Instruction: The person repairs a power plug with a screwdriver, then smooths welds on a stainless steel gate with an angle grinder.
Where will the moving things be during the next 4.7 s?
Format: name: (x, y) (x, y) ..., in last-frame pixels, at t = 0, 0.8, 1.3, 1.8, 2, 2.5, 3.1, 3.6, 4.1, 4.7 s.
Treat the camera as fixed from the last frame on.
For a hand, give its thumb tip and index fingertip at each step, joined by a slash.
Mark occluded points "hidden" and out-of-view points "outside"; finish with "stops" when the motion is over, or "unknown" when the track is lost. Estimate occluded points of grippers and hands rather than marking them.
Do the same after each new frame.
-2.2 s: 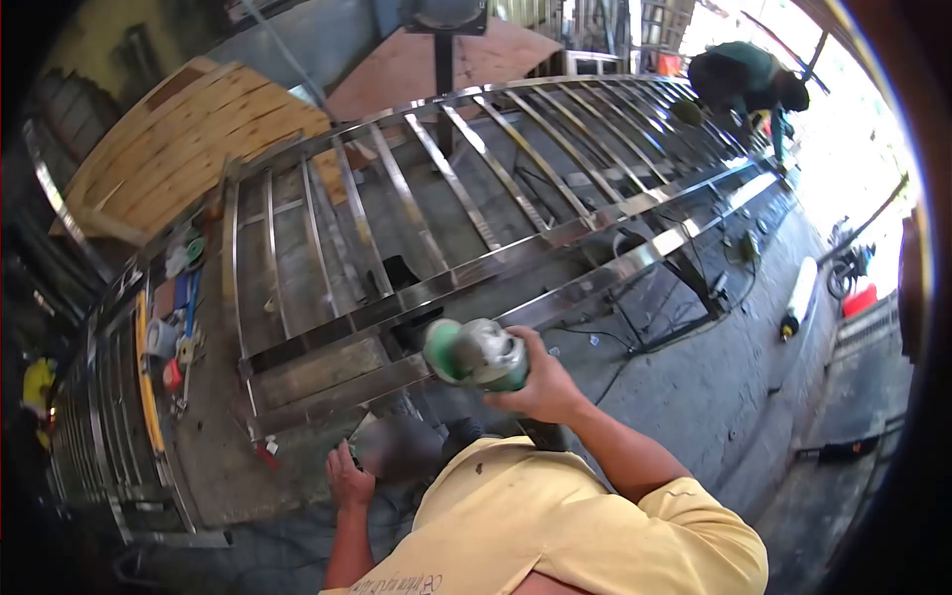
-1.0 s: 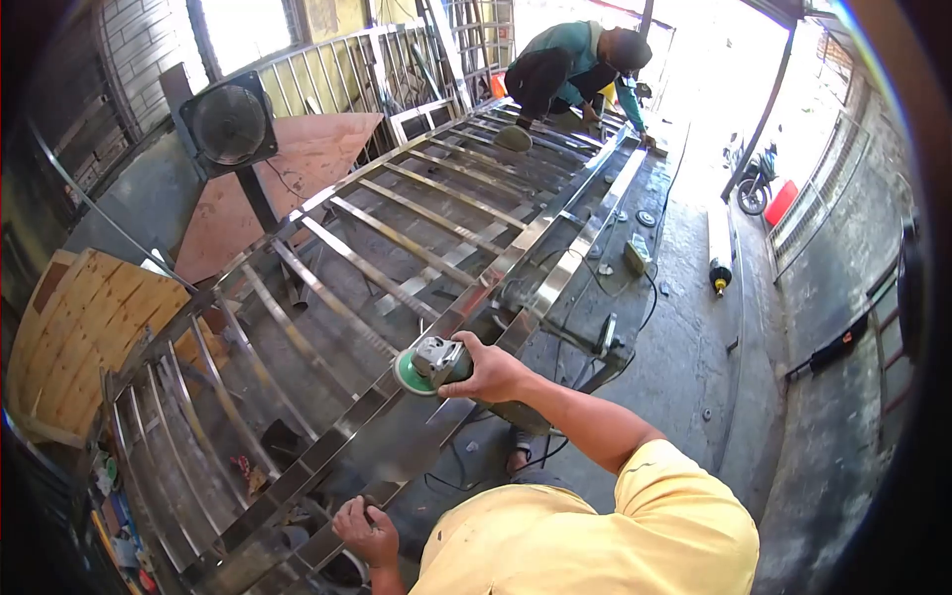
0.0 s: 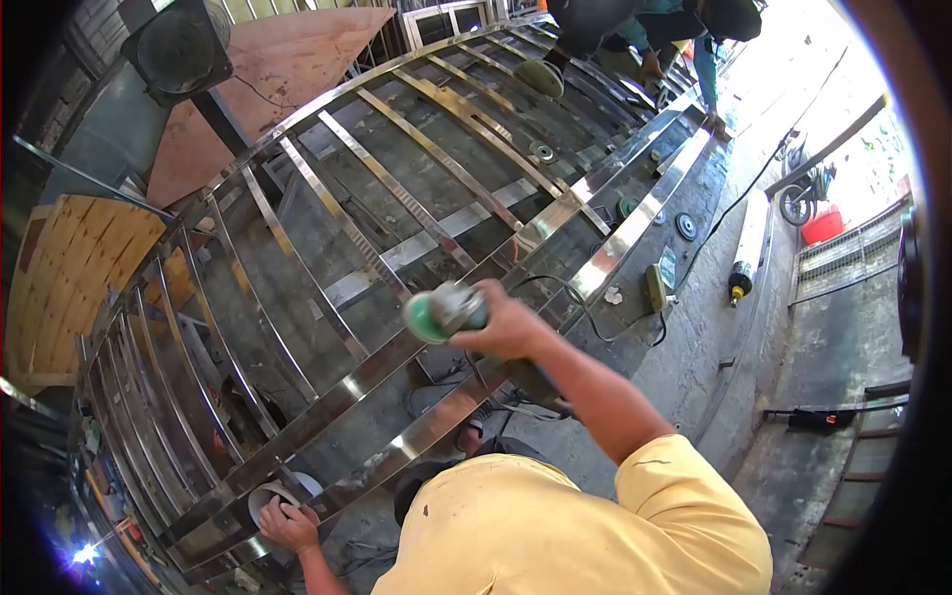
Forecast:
angle grinder with green disc: (461, 311) (509, 239) (542, 223) (473, 311) (546, 249) (523, 255) (345, 433) (363, 503) (316, 537) (355, 523)
left hand: (283, 504)/(276, 500) (285, 503)/(278, 498) (286, 503)/(279, 497) (285, 503)/(281, 498) (285, 503)/(280, 498) (285, 500)/(282, 497) (278, 506)/(271, 499) (244, 528)/(239, 521) stops
right hand: (462, 337)/(488, 284) (515, 270)/(520, 209) (530, 255)/(561, 199) (468, 338)/(500, 284) (526, 276)/(563, 245) (511, 284)/(546, 240) (348, 466)/(364, 404) (358, 530)/(384, 481) (321, 561)/(335, 515) (351, 547)/(380, 508)

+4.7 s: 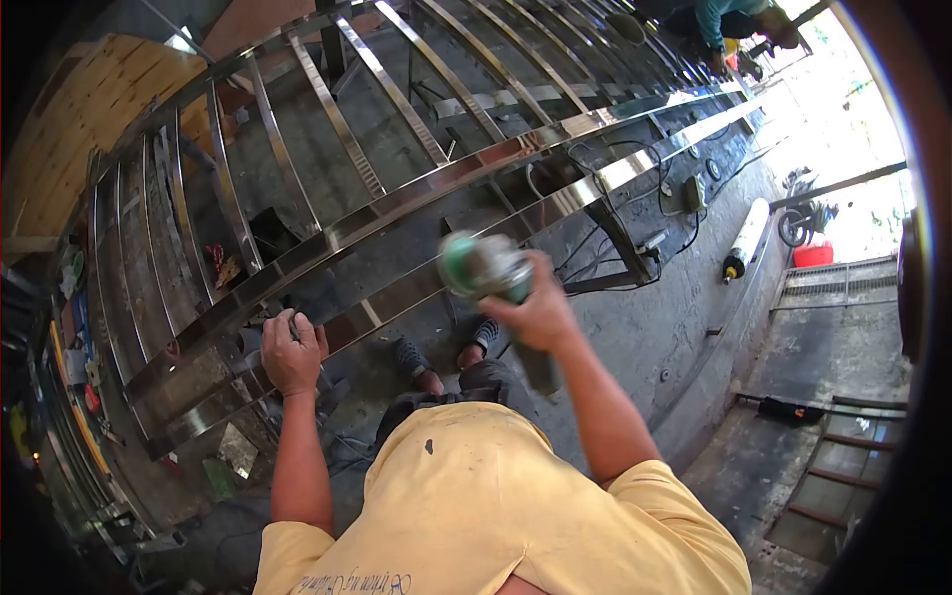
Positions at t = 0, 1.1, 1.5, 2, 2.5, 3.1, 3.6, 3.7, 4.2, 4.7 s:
angle grinder with green disc: (500, 271) (374, 315) (347, 315) (347, 311) (316, 334) (235, 376) (233, 377) (246, 365) (173, 409) (135, 443)
left hand: (299, 316)/(291, 313) (386, 320)/(471, 304) (364, 315)/(438, 292) (370, 305)/(436, 282) (333, 327)/(393, 290) (241, 369)/(277, 326) (234, 374)/(269, 324) (251, 357)/(294, 312) (171, 402)/(189, 359) (127, 444)/(134, 402)
right hand: (490, 302)/(530, 254) (391, 353)/(370, 278) (356, 350)/(331, 283) (366, 337)/(322, 279) (335, 355)/(293, 306) (242, 408)/(209, 360) (245, 385)/(207, 356) (255, 389)/(215, 349) (179, 432)/(149, 396) (140, 447)/(118, 427)

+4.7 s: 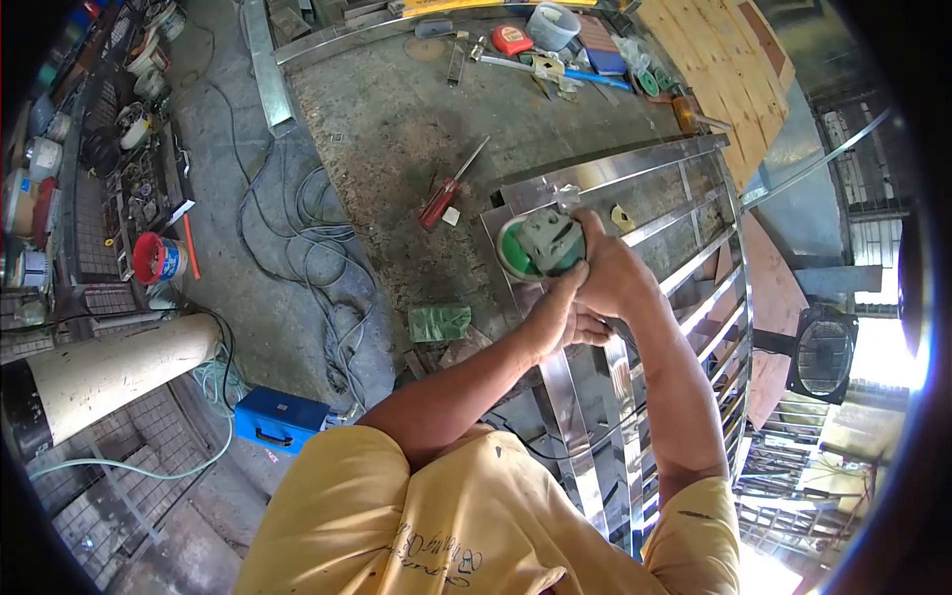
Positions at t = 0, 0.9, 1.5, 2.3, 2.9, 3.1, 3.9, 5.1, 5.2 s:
angle grinder with green disc: (550, 245) (586, 415) (609, 525) (597, 533) (599, 533) (585, 499) (587, 528) (587, 489) (588, 488)
left hand: (575, 261)/(610, 295) (598, 440)/(611, 446) (607, 543)/(597, 555) (580, 547)/(570, 548) (581, 549)/(564, 544) (563, 517)/(546, 520) (569, 546)/(556, 535) (572, 508)/(548, 501) (570, 503)/(547, 496)
right hand: (562, 281)/(580, 220) (590, 450)/(618, 400) (596, 545)/(630, 527) (584, 551)/(602, 541) (587, 546)/(605, 545) (564, 519)/(595, 511) (574, 533)/(598, 542) (570, 487)/(596, 501) (570, 485)/(597, 498)

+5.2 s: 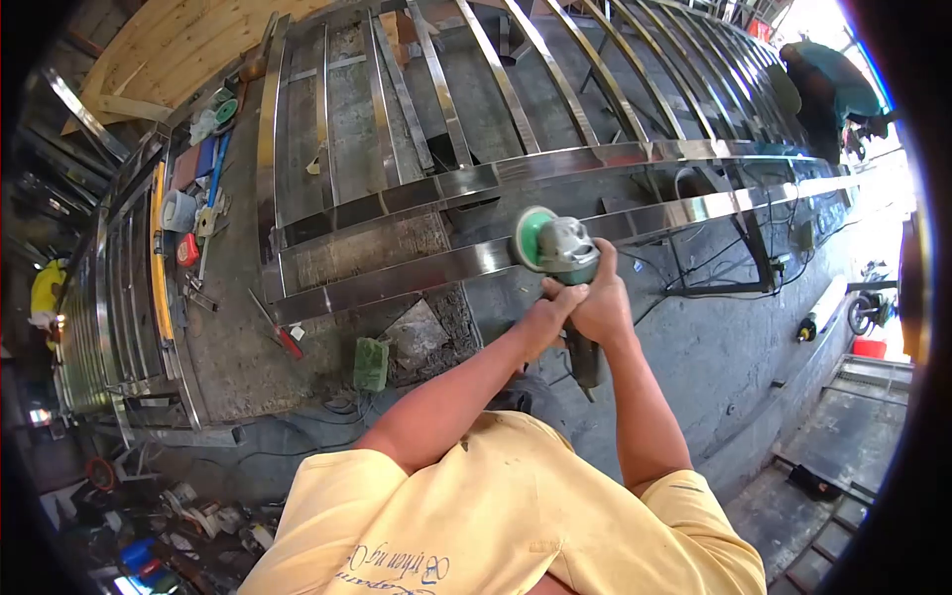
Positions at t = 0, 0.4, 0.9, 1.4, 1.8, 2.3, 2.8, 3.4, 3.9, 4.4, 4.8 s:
angle grinder with green disc: (567, 254) (460, 277) (445, 287) (570, 259) (386, 279) (315, 306) (364, 302) (376, 305) (444, 300) (373, 310) (530, 275)
left hand: (571, 290)/(576, 299) (483, 310)/(493, 312) (471, 317)/(483, 317) (588, 282)/(615, 293) (410, 284)/(456, 265) (339, 314)/(376, 291) (381, 323)/(427, 306) (399, 344)/(425, 340) (457, 339)/(481, 342) (403, 341)/(430, 340) (542, 302)/(573, 313)
right hand: (541, 288)/(589, 242) (460, 317)/(499, 257) (451, 326)/(485, 265) (553, 296)/(591, 234) (397, 314)/(394, 247) (317, 342)/(306, 279) (381, 335)/(382, 269) (381, 354)/(409, 285) (425, 342)/(477, 283) (391, 349)/(414, 285) (527, 312)/(568, 252)

